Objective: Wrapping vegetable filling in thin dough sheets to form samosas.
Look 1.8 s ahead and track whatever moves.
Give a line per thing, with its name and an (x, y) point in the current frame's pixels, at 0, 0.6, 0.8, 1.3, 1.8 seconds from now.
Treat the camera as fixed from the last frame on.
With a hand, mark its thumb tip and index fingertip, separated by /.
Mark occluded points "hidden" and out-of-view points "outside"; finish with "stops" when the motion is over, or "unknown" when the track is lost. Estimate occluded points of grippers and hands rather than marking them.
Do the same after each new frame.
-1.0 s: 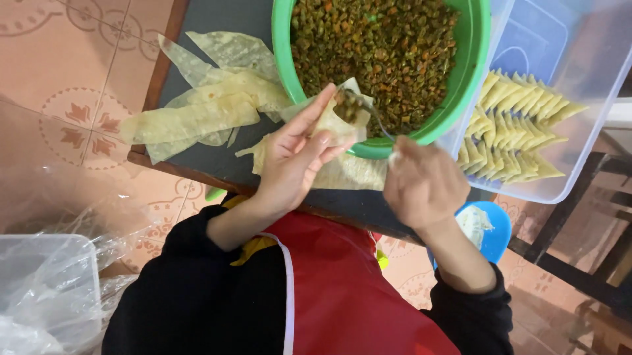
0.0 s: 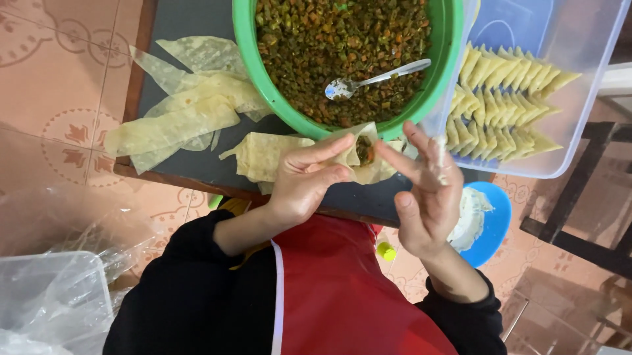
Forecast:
filled samosa dough wrapper: (358, 147) (379, 172) (401, 183) (374, 196) (380, 218)
left hand: (345, 172)/(347, 139) (364, 180)/(375, 146) (366, 180)/(372, 146) (375, 183)/(391, 137) (384, 186)/(384, 214)
right hand: (402, 195)/(436, 141) (393, 213)/(451, 177) (379, 208)/(477, 193) (388, 199)/(442, 165) (397, 221)/(401, 222)

